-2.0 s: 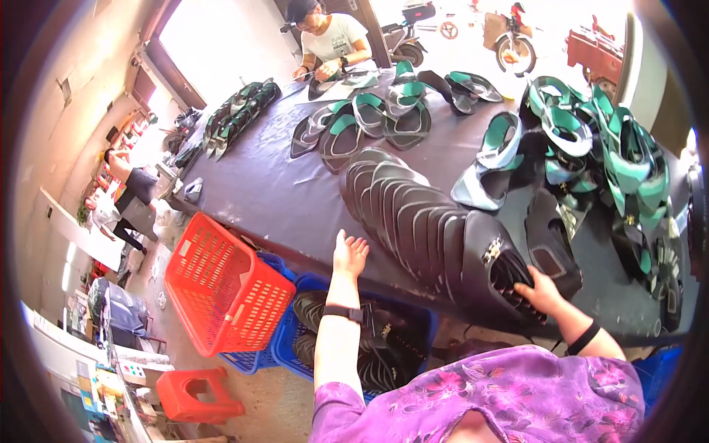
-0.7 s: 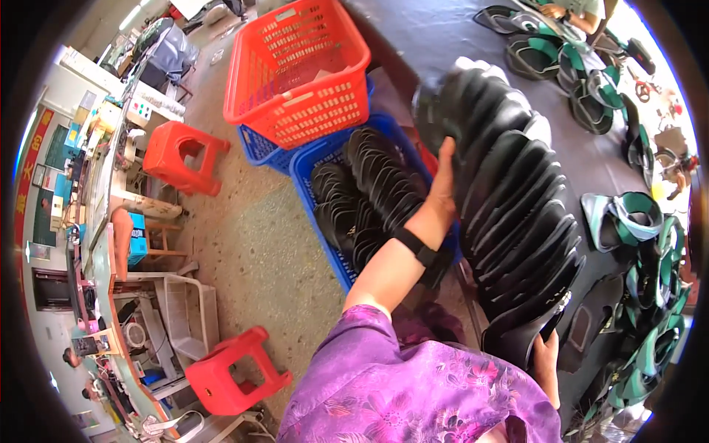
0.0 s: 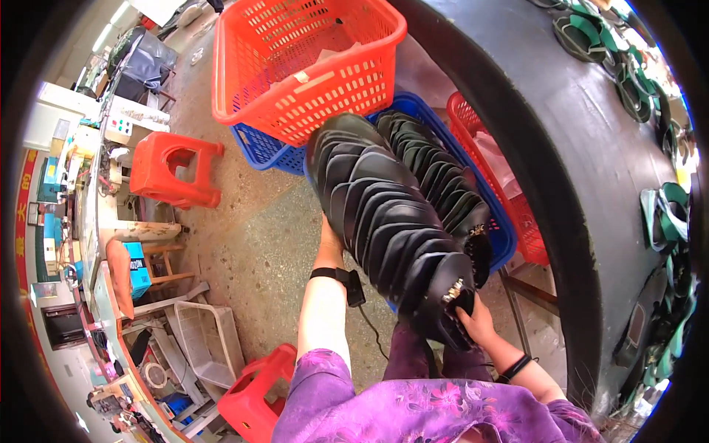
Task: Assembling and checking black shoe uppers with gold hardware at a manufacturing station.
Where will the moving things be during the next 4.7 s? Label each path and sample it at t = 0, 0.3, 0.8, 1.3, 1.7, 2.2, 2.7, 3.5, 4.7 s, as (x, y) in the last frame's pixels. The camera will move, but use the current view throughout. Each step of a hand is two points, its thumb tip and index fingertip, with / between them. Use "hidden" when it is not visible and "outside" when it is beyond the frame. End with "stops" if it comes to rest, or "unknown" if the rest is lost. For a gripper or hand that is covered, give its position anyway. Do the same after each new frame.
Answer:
nested stack of black shoe uppers: (388, 227) (395, 217) (418, 219) stops
left hand: (326, 199)/(351, 197) (372, 211)/(355, 213) (354, 226)/(347, 224) (459, 250)/(452, 246) (540, 255)/(530, 245) (468, 276)/(459, 264) (460, 306)/(453, 295) (452, 379)/(449, 371) (603, 419)/(612, 411)
right hand: (457, 310)/(467, 288) (428, 281)/(446, 260) (463, 304)/(468, 285) (502, 418)/(504, 416) (471, 420)/(470, 414) (409, 424)/(402, 420) outside outside (619, 394)/(626, 390)

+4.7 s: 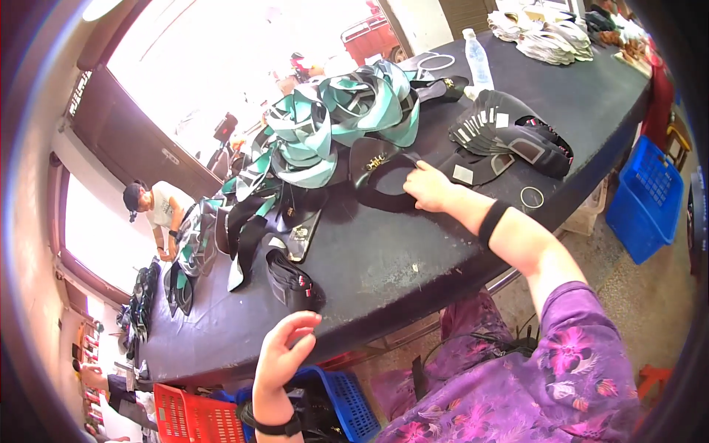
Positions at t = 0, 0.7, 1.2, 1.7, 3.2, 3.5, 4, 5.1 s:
black shoe upper with gold buckle: (384, 175) (386, 237) (373, 239) (366, 240) (390, 228) (384, 229) (372, 234) (370, 242)
black shoe lining with striped heel tab: hidden hidden (506, 138) (536, 154) (382, 261) (382, 261) (382, 261) (380, 251)
left hand: (314, 339)/(314, 317) (405, 296)/(389, 264) (382, 294)/(372, 271) (377, 300)/(361, 274) (424, 322)/(426, 301) (421, 323)/(415, 312) (408, 295)/(381, 255) (416, 292)/(401, 277)
right hand: (420, 205)/(413, 194) (413, 261)/(409, 239) (529, 149)/(533, 137) (556, 188)/(559, 167) (454, 179)/(407, 185) (406, 170)/(383, 182) (387, 199)/(376, 188) (426, 288)/(411, 272)

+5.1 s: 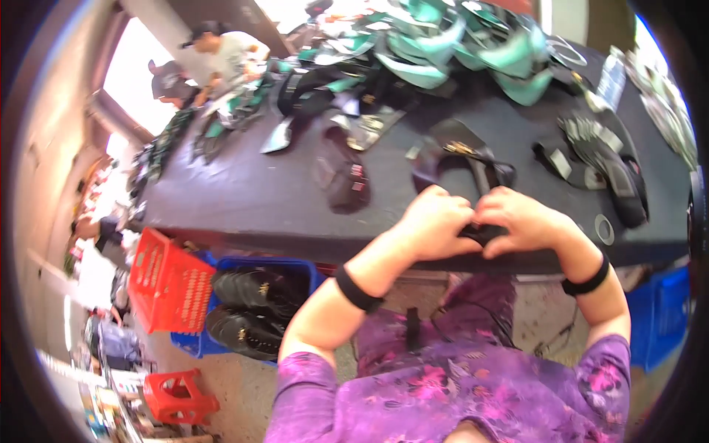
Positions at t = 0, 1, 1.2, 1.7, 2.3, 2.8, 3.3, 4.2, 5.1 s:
black shoe upper with gold buckle: (460, 172) (464, 182) (466, 182) (466, 182) (463, 183) (464, 185) (462, 192) (472, 210) (480, 232)
black shoe lining with striped heel tab: (479, 188) (480, 220) (480, 221) (477, 222) (473, 219) (470, 223) (476, 215) (468, 212) (468, 237)
left hand: (473, 249)/(467, 224) (457, 237)/(455, 220) (458, 239)/(454, 223) (456, 237)/(451, 226) (455, 230)/(457, 209) (452, 229)/(456, 217) (446, 267)/(442, 248) (433, 272)/(430, 255) (433, 291)/(435, 278)
right hand: (487, 252)/(480, 226) (470, 246)/(467, 217) (469, 246)/(465, 218) (464, 249)/(464, 224) (462, 240)/(463, 213) (462, 232)/(467, 215) (455, 254)/(459, 236) (494, 262)/(497, 245) (486, 241)/(466, 234)

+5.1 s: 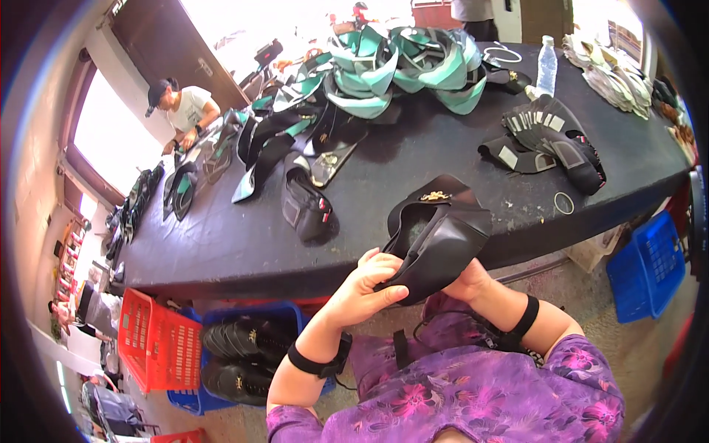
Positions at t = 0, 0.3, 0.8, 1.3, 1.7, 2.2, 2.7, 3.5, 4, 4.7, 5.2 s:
black shoe upper with gold buckle: (439, 235) (438, 237) (441, 241) (436, 249) (434, 245) (422, 238) (416, 225) (431, 211) (436, 211) (452, 211) (455, 216)
black shoe lining with striped heel tab: (423, 236) (426, 238) (419, 241) (423, 254) (417, 252) (412, 260) (418, 251) (442, 254) (457, 254) (468, 248) (476, 250)
left hand: (407, 295)/(407, 283) (406, 298)/(399, 294) (394, 288)/(386, 292) (410, 319)/(396, 320) (403, 314)/(394, 323) (412, 325)/(393, 323) (417, 316)/(423, 296) (421, 259)/(439, 257) (438, 271)/(445, 268) (448, 261)/(454, 255) (466, 272)/(473, 258)
right hand: (447, 242)/(427, 241) (458, 241)/(442, 234) (480, 257)/(453, 242) (452, 258)/(441, 230) (453, 253)/(438, 239) (452, 237)/(444, 219) (445, 189)/(441, 186) (459, 302)/(458, 281) (467, 300)/(468, 286) (486, 279)/(490, 269) (498, 282)/(501, 270)

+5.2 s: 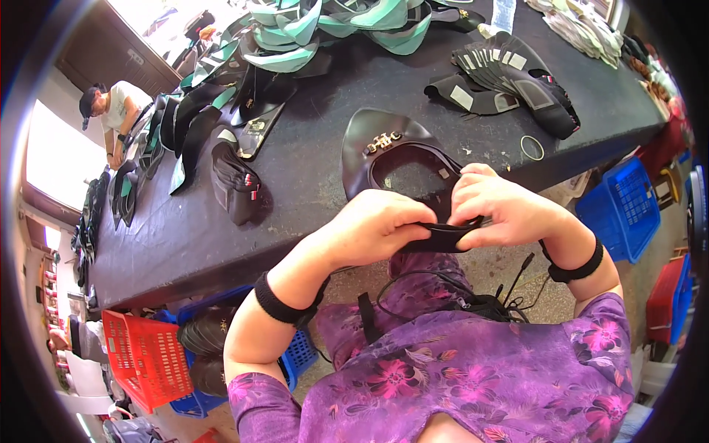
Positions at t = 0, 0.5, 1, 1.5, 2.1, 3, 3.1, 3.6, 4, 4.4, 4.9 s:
black shoe upper with gold buckle: (401, 172) (408, 177) (397, 154) (393, 180) (391, 176) (377, 195) (378, 195) (380, 205) (370, 212) (364, 231) (353, 223)
black shoe lining with striped heel tab: (432, 210) (444, 191) (436, 172) (413, 187) (413, 193) (398, 276) (398, 288) (398, 313) (374, 317) (364, 333) (311, 266)
left hand: (422, 239)/(430, 220) (404, 220)/(407, 192) (420, 222)/(429, 206) (354, 209)/(370, 193) (359, 203)/(363, 190) (331, 201)/(330, 185) (330, 201)/(330, 185) (317, 206)/(322, 187) (309, 213)/(308, 192) (306, 224)/(304, 205) (299, 231)/(299, 209)
right hand: (463, 247)/(465, 233) (481, 235)/(485, 223) (445, 231)/(449, 220) (407, 243)/(399, 224) (406, 255)/(398, 233) (416, 170)/(395, 155) (416, 175)/(396, 163) (422, 174)/(398, 166) (422, 169)/(398, 197) (413, 208)/(390, 207) (418, 202)/(386, 185)

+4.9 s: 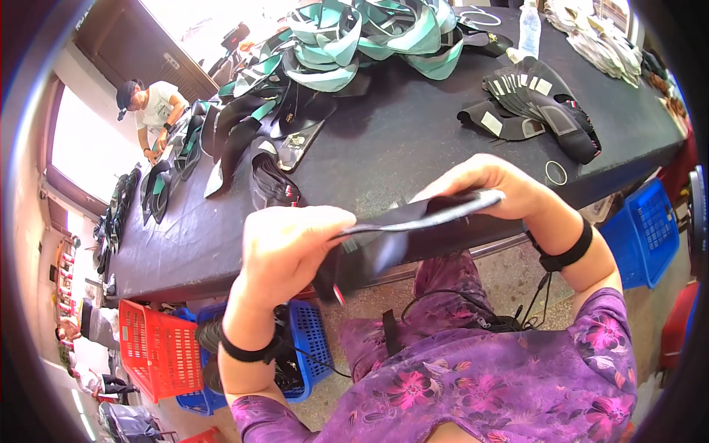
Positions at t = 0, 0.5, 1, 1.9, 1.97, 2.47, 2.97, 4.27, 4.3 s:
black shoe upper with gold buckle: (393, 235) (397, 175) (398, 173) (400, 176) (401, 176) (398, 175) (399, 172) (380, 185) (377, 186)
black shoe lining with striped heel tab: (352, 271) (376, 142) (373, 143) (373, 143) (373, 143) (371, 142) (372, 142) (348, 162) (345, 163)
left hand: (344, 239)/(347, 219) (374, 230)/(378, 203) (408, 226)/(391, 192) (388, 220)/(392, 196) (390, 220)/(393, 196) (387, 223)/(388, 195) (366, 215)/(378, 203) (317, 210)/(317, 206) (312, 208)/(309, 205)
right hand: (451, 220)/(424, 203) (465, 209)/(436, 195) (430, 205)/(415, 190) (441, 217)/(418, 201) (447, 222)/(418, 201) (452, 250)/(424, 215) (425, 232)/(402, 211) (377, 235)/(359, 217) (379, 235)/(362, 220)

